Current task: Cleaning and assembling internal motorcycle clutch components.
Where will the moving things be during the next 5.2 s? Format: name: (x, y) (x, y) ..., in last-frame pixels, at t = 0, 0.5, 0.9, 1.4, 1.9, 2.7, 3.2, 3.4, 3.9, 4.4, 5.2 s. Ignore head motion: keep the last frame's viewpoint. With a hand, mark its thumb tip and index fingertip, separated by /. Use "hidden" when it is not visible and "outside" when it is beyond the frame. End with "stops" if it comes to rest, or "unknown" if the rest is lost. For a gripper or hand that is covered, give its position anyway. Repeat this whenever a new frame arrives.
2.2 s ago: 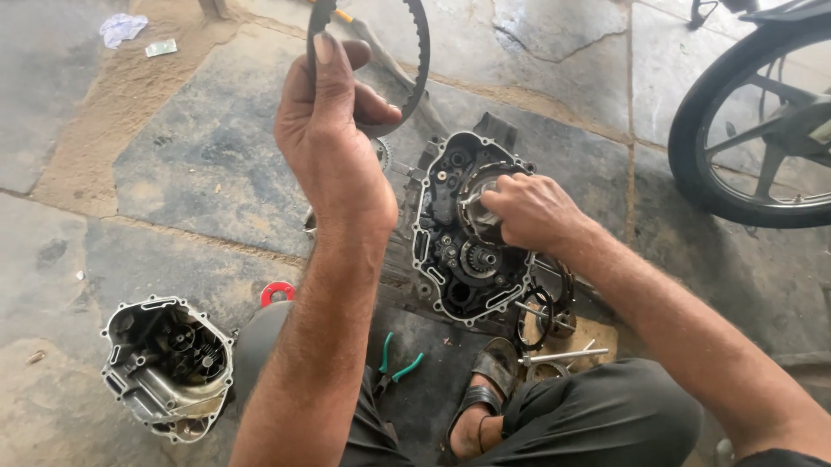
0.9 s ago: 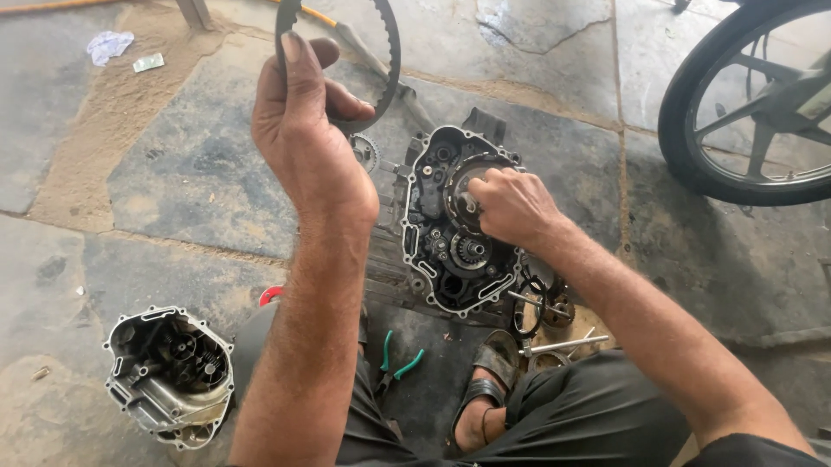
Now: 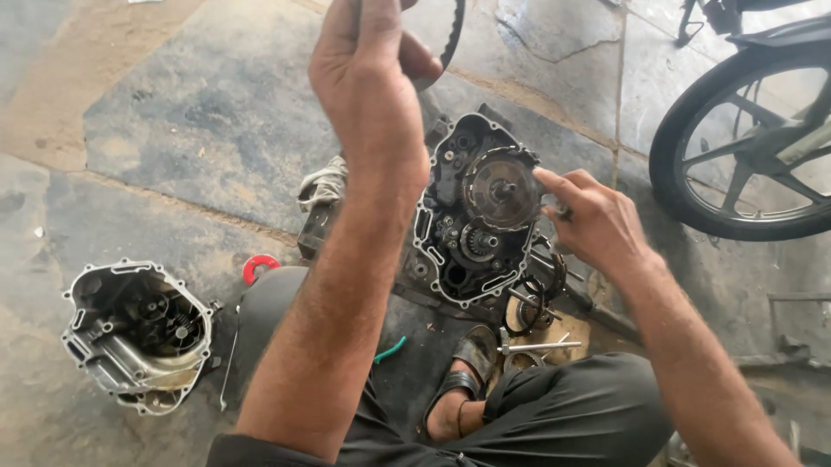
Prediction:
toothed steel clutch plate rings: (413, 18) (413, 38) (415, 39) (420, 34) (411, 30) (407, 16) (405, 21) (404, 9) outside (458, 146) (459, 166)
crumpled grey cleaning rag: (561, 208) (526, 186) (523, 186) (522, 189) (580, 157) (507, 173) (485, 191) (485, 189) (637, 142) (550, 213) (540, 213)
left hand: outside (373, 1)/(407, 37) (378, 5)/(416, 41) outside/(420, 44) outside/(412, 39) outside/(409, 4) outside/(407, 2) outside/(409, 10) outside/(399, 2) (478, 141)/(467, 150) (473, 184)/(474, 174)
right hand: (541, 212)/(539, 171) (515, 198)/(514, 176) (516, 196)/(511, 177) (513, 199)/(512, 180) (555, 157)/(569, 143) (499, 169)/(512, 159) (501, 201)/(499, 184) (506, 202)/(500, 182) (611, 139)/(617, 133) (534, 215)/(540, 209) (536, 216)/(533, 214)

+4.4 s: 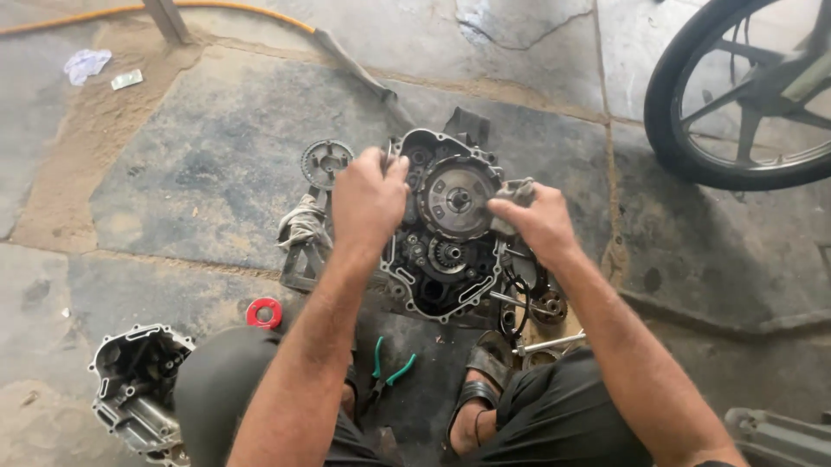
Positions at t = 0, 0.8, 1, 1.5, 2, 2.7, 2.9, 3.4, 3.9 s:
toothed steel clutch plate rings: (387, 163) (400, 180) (400, 179) (400, 180) (401, 181) (403, 180) (407, 180) (409, 180) (404, 165)
left hand: (404, 155)/(400, 164) (419, 194)/(418, 184) (419, 193)/(420, 182) (419, 194)/(421, 182) (421, 194)/(420, 183) (422, 193)/(420, 182) (423, 195)/(423, 184) (421, 195)/(424, 183) (432, 179)/(412, 173)

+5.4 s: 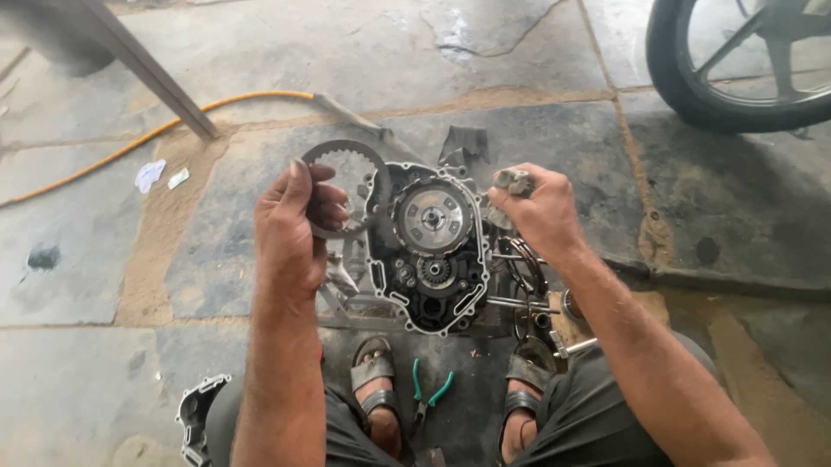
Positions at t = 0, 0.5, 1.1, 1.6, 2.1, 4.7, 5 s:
toothed steel clutch plate rings: (341, 189) (237, 200) (320, 301) (317, 299) (322, 304) (310, 311) (310, 311)
crumpled grey cleaning rag: (508, 188) (527, 178) (526, 173) (535, 169) (529, 167) (675, 186) (516, 335)
left hand: (290, 165)/(322, 174) (243, 179)/(255, 180) (335, 310)/(335, 313) (334, 307)/(334, 309) (333, 307)/(332, 309) (523, 419)/(523, 419) (452, 360)/(543, 310)
right hand: (492, 192)/(496, 184) (508, 176)/(514, 168) (503, 169)/(513, 158) (513, 165)/(522, 158) (515, 170)/(523, 167) (664, 160)/(656, 147) (484, 369)/(495, 295)

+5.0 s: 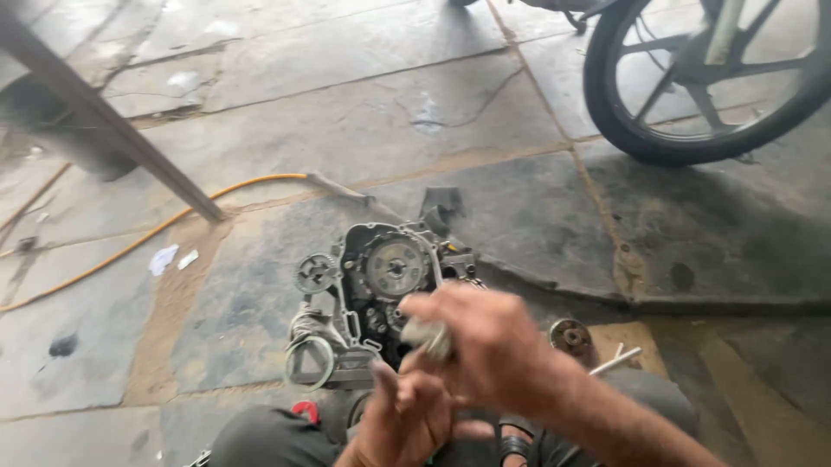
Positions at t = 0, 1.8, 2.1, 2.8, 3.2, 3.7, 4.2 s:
crumpled grey cleaning rag: (427, 337) (187, 375) (191, 374) (191, 356) (433, 336) (506, 275) (509, 277)
round silver clutch pressure plate with four posts: (316, 274) (316, 274) (316, 274) (316, 274) (316, 274) (304, 269) (301, 256)
left hand: (377, 361)/(459, 321) (102, 377)/(157, 339) (99, 379)/(155, 336) (112, 369)/(156, 327) (415, 377)/(382, 290) (289, 263)/(274, 274) (297, 260)/(285, 260)

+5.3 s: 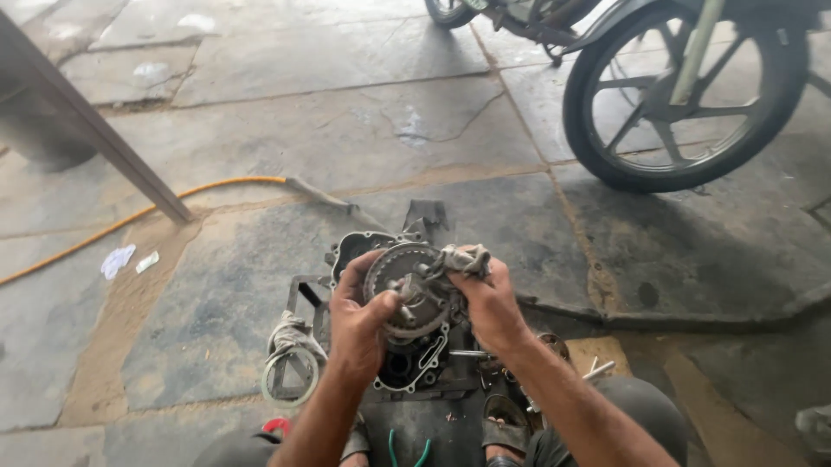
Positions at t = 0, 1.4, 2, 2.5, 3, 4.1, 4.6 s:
crumpled grey cleaning rag: (457, 263) (448, 284) (483, 255) (414, 357) (408, 340) (421, 326) (433, 330)
round silver clutch pressure plate with four posts: (408, 291) (391, 312) (373, 300) (356, 293) (358, 312) (372, 322) (388, 308)
left hand: (406, 298)/(387, 256) (333, 287)/(396, 260) (310, 282)/(369, 245) (301, 280)/(342, 243) (306, 300)/(342, 261) (350, 318)/(341, 287) (362, 305)/(369, 272)
right hand: (447, 268)/(439, 265) (435, 285)/(444, 283) (470, 255)/(466, 243) (412, 360)/(416, 334) (397, 357)/(400, 317) (411, 339)/(417, 325) (426, 333)/(427, 314)

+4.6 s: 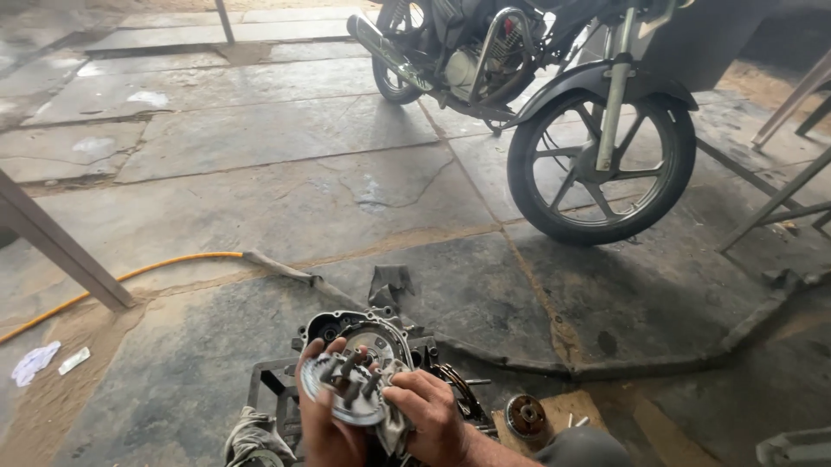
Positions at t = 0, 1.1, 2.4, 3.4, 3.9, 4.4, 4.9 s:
crumpled grey cleaning rag: (393, 409) (396, 422) (394, 422) (389, 431) (387, 406) (405, 422) (403, 359)
round silver clutch pressure plate with four posts: (344, 387) (337, 382) (336, 395) (332, 391) (343, 372) (352, 365) (380, 382)
left hand: (314, 388)/(323, 347) (363, 388)/(303, 336) (343, 393)/(299, 346) (344, 417)/(281, 342) (282, 376)/(315, 314) (275, 368)/(332, 302) (319, 367)/(380, 305)
right hand: (386, 414)/(387, 391) (380, 422)/(389, 400) (376, 434)/(380, 407) (367, 447)/(382, 416) (376, 413)/(376, 399) (403, 410)/(417, 388) (403, 363)/(400, 342)

